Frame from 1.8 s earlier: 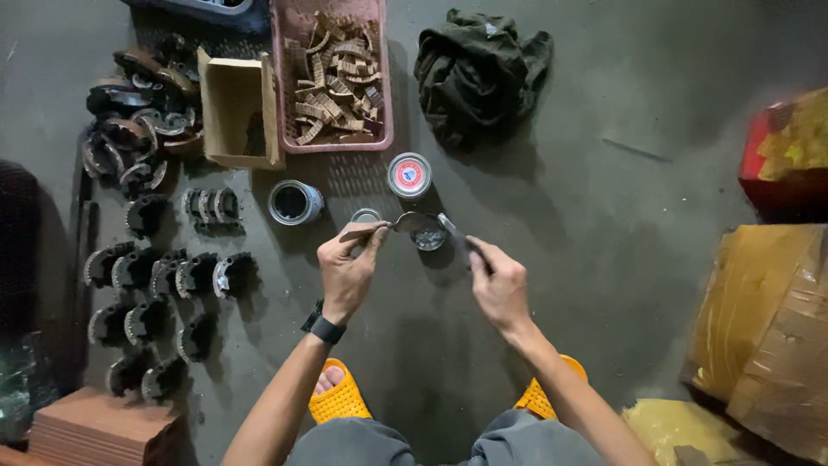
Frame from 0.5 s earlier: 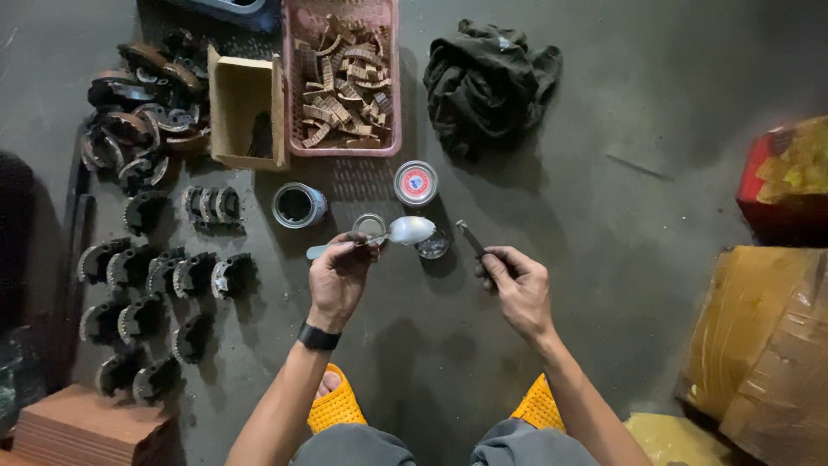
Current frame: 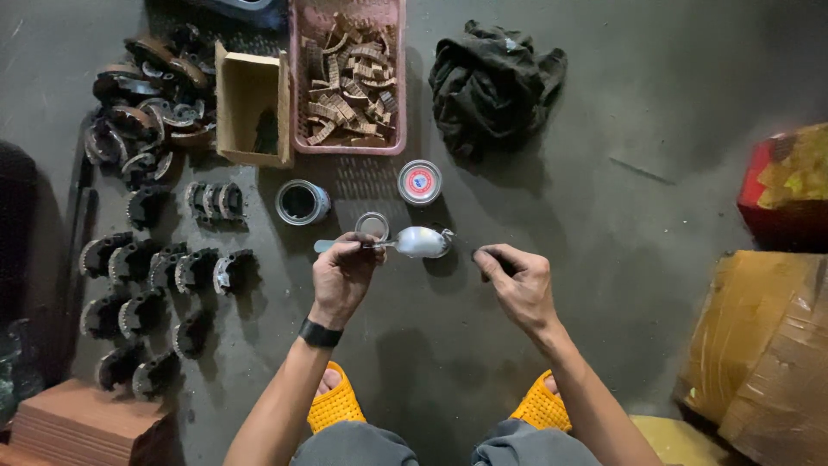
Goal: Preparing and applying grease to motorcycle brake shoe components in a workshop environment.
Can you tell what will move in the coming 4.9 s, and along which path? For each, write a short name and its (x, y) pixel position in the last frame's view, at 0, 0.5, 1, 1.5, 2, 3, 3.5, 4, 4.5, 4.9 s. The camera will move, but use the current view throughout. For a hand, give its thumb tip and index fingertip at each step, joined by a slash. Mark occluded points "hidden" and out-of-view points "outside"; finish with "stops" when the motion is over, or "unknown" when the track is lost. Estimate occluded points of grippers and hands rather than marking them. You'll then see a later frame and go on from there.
metal spoon: (384, 245) (385, 233) (394, 224) stops
flat metal scraper strip: (471, 251) (473, 248) (465, 243) (471, 232) (457, 241) (475, 228) (458, 246) (449, 243) (485, 221) (463, 248)
left hand: (351, 244)/(364, 238) (354, 240)/(367, 231) (366, 238)/(378, 226) (370, 236)/(384, 223) (372, 234)/(385, 222) (373, 235)/(387, 223) (374, 232)/(387, 223) (379, 233)/(392, 220) (373, 235)/(390, 222) (370, 236)/(384, 224)
right hand: (479, 256)/(477, 255) (481, 256)/(478, 254) (470, 246)/(467, 243) (476, 234)/(475, 231) (464, 242)/(463, 238) (481, 234)/(479, 231) (465, 249)/(467, 242) (454, 246)/(456, 241) (494, 230)/(492, 227) (471, 253)/(467, 250)

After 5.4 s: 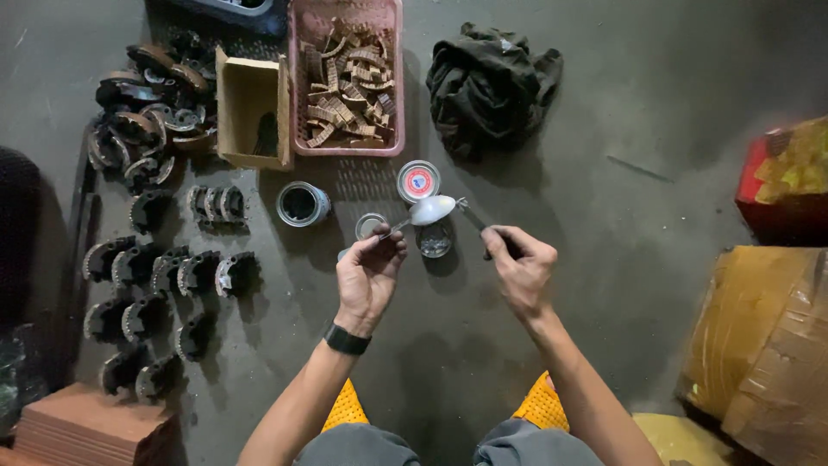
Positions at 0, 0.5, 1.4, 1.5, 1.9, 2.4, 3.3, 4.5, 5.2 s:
metal spoon: (400, 225) (401, 228) (409, 233) (411, 234) (406, 235) (401, 236) (401, 231) (363, 235) (247, 232)
flat metal scraper strip: (481, 225) (454, 257) (490, 224) (486, 223) (480, 226) (487, 230) (496, 231) (443, 243) (453, 252)
round can lid with blue label: (370, 227) (370, 227) (370, 227) (370, 227) (370, 227) (370, 227) (370, 227) (370, 227) (326, 216)
left hand: (371, 239)/(384, 229) (373, 240)/(386, 229) (379, 247)/(396, 238) (381, 247)/(398, 238) (376, 250)/(392, 239) (376, 245)/(391, 240) (389, 248)/(394, 233) (341, 231)/(361, 233) (251, 218)/(266, 234)
right hand: (490, 233)/(485, 232) (457, 265)/(457, 258) (497, 234)/(489, 238) (490, 233)/(483, 235) (483, 236)/(477, 236) (497, 239)/(494, 240) (505, 240)/(499, 242) (458, 255)/(447, 245) (371, 256)/(343, 224)

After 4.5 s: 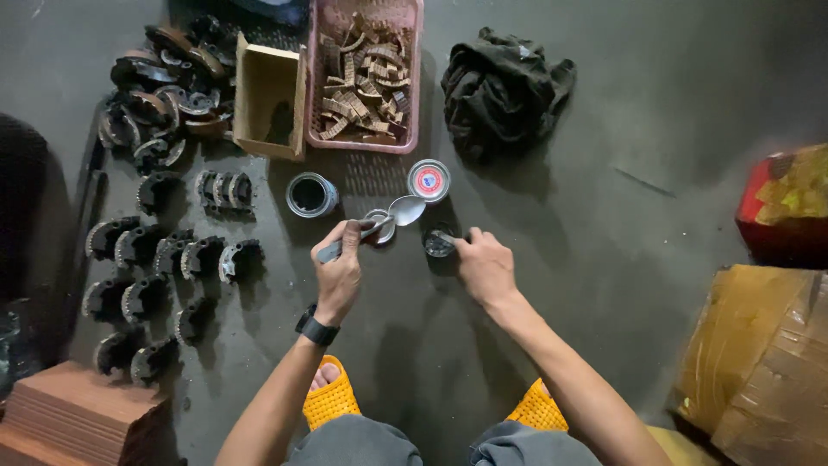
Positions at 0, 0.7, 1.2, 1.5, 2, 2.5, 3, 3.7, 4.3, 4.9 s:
metal spoon: (375, 228) (258, 219) (278, 208) (283, 205) (278, 212) (273, 220) (267, 228) (271, 229) (271, 226) (228, 235)
flat metal scraper strip: (452, 241) (468, 255) stops
round can lid with blue label: (378, 227) (335, 210) (300, 197) (310, 197) (313, 203) (389, 245) (282, 181) (290, 173) stops
blue tin can of dark paste: (312, 195) (312, 195) (317, 203) (319, 203) (321, 206) (390, 253) (279, 189) (292, 176) stops
tin can with red-label lid: (428, 181) (428, 181) (428, 181) (428, 181) (428, 181) (428, 181) (428, 181) (430, 180) (289, 197) (313, 217)
small open cardboard box: (270, 101) (270, 101) (270, 101) (270, 101) (270, 101) (285, 169) (293, 196) (296, 188) (291, 190) (303, 199)
left hand: (354, 223)/(372, 226) (263, 204)/(276, 222) (293, 198)/(293, 216) (311, 203)/(294, 214) (251, 148)/(223, 153) (258, 200)/(259, 219) (280, 220)/(279, 225) (290, 221)/(281, 230) (289, 224)/(285, 226) (235, 236)/(242, 225)
right hand: (466, 254)/(455, 243) (378, 250)/(352, 216) (313, 220)/(314, 192) (315, 202)/(323, 175) (319, 233)/(312, 170) (399, 282)/(374, 211) (289, 215)/(267, 147) (432, 214)/(449, 152) (317, 229)/(293, 163) (331, 249)/(330, 219)

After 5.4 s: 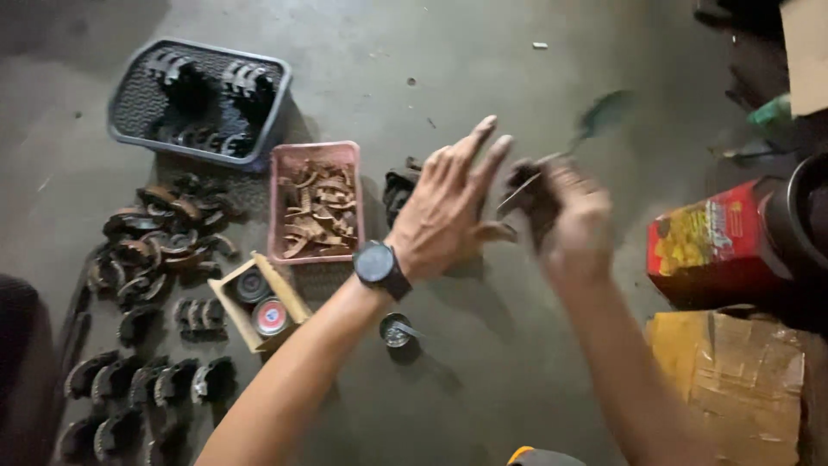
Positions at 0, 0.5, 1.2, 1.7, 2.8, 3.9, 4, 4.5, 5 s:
metal spoon: (567, 153) (541, 253) (473, 242) (462, 262) (480, 252) (519, 302) (515, 282) (481, 264) (501, 303)
dark crumpled rag: (404, 192) (446, 216) (451, 214) (443, 216) (450, 215) (453, 223) stops
left hand: (512, 226)/(498, 134) (450, 243)/(446, 240) (440, 241)/(443, 234) (454, 242)/(456, 241) (455, 253)/(457, 240) (431, 230)/(439, 228) (447, 245)/(456, 241) (462, 248)/(464, 247) (438, 240)/(445, 235)
right hand: (561, 162)/(536, 164) (544, 262)/(531, 266) (477, 251)/(469, 257) (463, 273)/(465, 275) (482, 263)/(477, 260) (524, 310)/(526, 318) (521, 296)/(514, 297) (480, 270)/(479, 275) (509, 306)/(512, 312)

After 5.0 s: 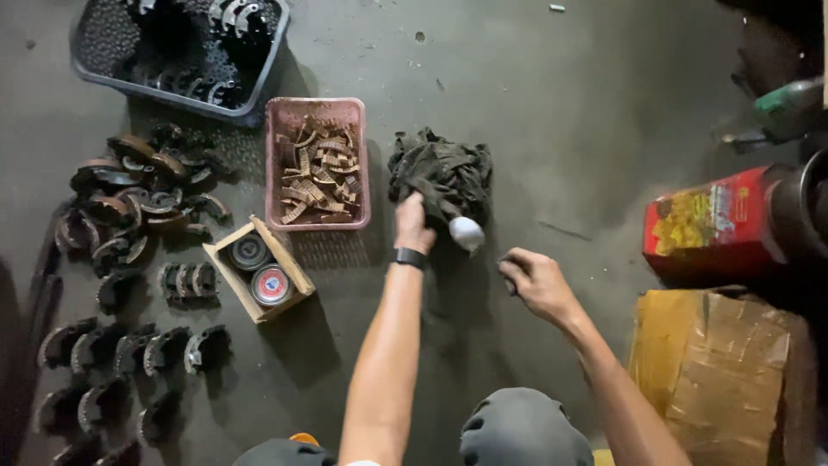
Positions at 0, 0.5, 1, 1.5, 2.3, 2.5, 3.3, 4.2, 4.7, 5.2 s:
metal spoon: (494, 259) (491, 211) (497, 218) (509, 259) (480, 232) (483, 235) (489, 217) (521, 218) (527, 216) (486, 220)
left hand: (428, 194)/(435, 188) (478, 203)/(480, 197) (472, 206)/(474, 205) (445, 183)/(461, 180) (470, 203)/(471, 197) (465, 207)/(458, 212) (473, 200)/(476, 197) (471, 220)/(466, 221) (453, 179)/(456, 174) (484, 189)/(461, 213)
right hand: (502, 263)/(504, 268) (494, 218)/(488, 228) (498, 226)/(494, 232) (510, 270)/(511, 280) (480, 232)/(481, 239) (488, 241)/(486, 244) (488, 216)/(484, 216) (543, 230)/(537, 227) (532, 227)/(535, 226) (486, 226)/(486, 221)

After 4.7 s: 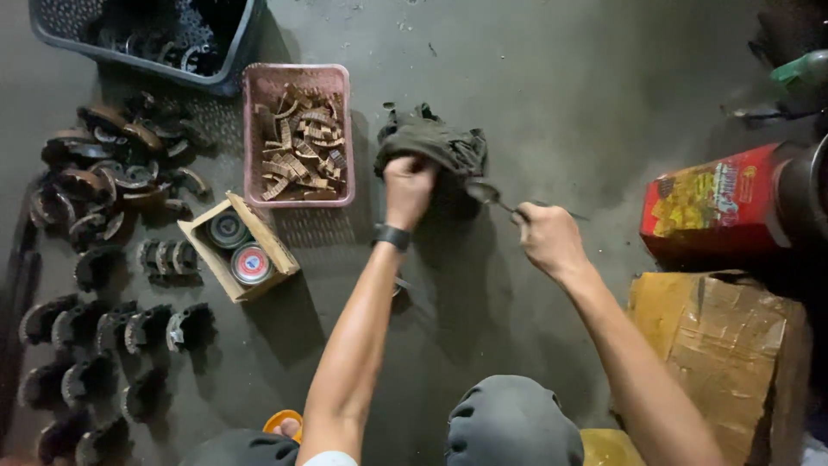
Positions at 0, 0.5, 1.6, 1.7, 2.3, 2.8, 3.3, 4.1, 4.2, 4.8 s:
metal spoon: (512, 210) (467, 215) (465, 220) (462, 221) (499, 211) (471, 217) (479, 217) (482, 227) (491, 217) (476, 214)
dark crumpled rag: (433, 155) (431, 164) (428, 176) (427, 175) (426, 173) (435, 174) (437, 171) (429, 170) (432, 174) (431, 177)
left hand: (435, 169)/(438, 163) (466, 180)/(443, 206) (443, 192)/(449, 180) (439, 188)/(439, 178) (418, 180)/(421, 169) (431, 192)/(432, 188) (433, 191)/(441, 191) (415, 174)/(414, 171) (423, 184)/(426, 181) (453, 205)/(455, 205)
right hand: (517, 222)/(520, 221) (467, 222)/(467, 217) (463, 223)/(464, 228) (462, 224)/(461, 231) (496, 225)/(488, 229) (476, 229)/(477, 232) (479, 228)/(474, 230) (483, 245)/(480, 247) (488, 227)/(484, 231) (481, 226)/(480, 220)

